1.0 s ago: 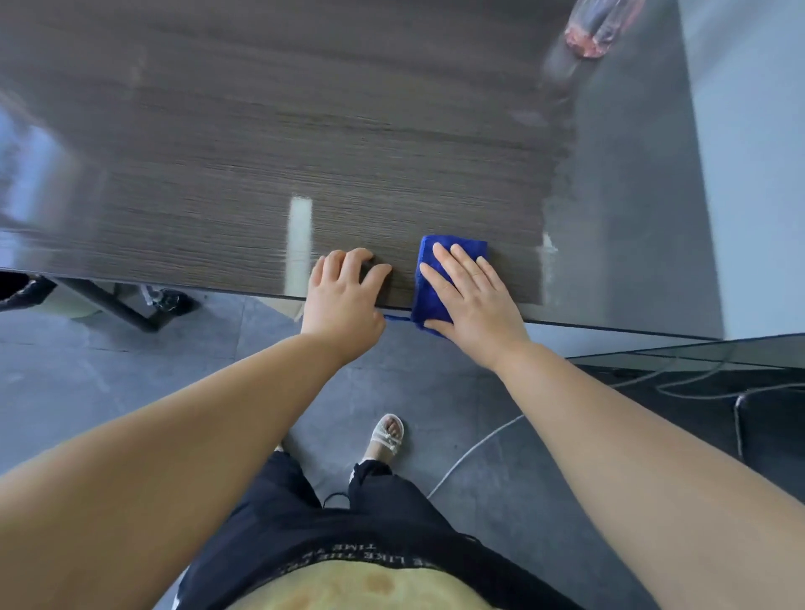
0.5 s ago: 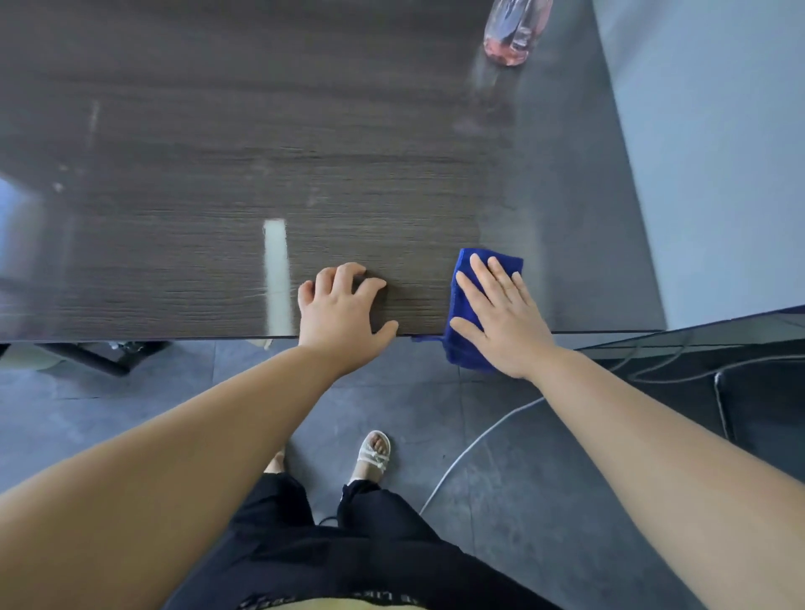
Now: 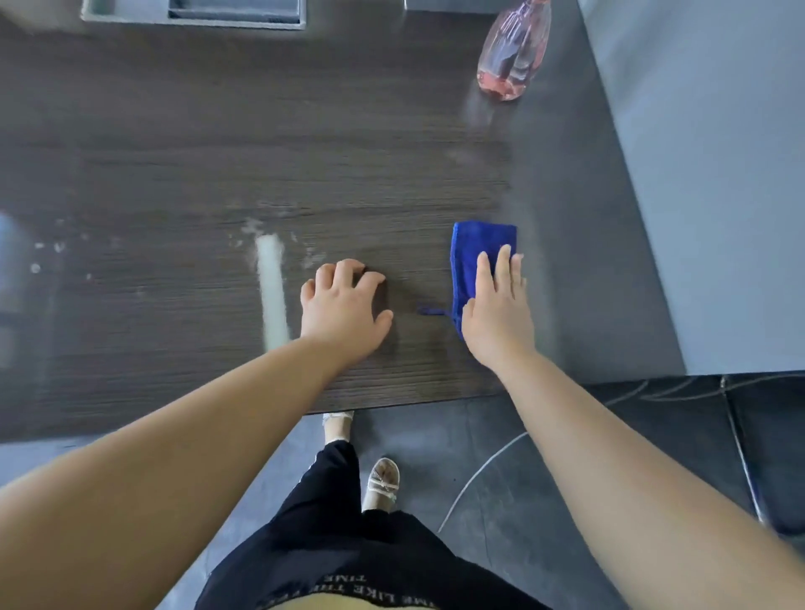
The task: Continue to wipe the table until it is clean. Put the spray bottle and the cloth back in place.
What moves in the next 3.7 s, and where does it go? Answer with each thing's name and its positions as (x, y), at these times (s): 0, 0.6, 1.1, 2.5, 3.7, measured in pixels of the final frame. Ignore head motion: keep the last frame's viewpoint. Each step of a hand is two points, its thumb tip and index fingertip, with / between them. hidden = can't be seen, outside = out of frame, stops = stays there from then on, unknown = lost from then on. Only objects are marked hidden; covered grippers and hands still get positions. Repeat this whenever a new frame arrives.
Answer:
blue cloth: (483, 277) (439, 223) (465, 234) (484, 50) (488, 25)
pink spray bottle with red trigger: (517, 40) (517, 40) (517, 40) (405, 43) outside
left hand: (391, 305)/(380, 268) (371, 216)/(366, 188) (488, 126)/(453, 101) (434, 75)/(405, 30) (443, 8)/outside
right hand: (476, 293)/(493, 247) (434, 242)/(436, 217) (470, 225)/(481, 206) (482, 57)/(482, 29) (458, 63)/(470, 28)

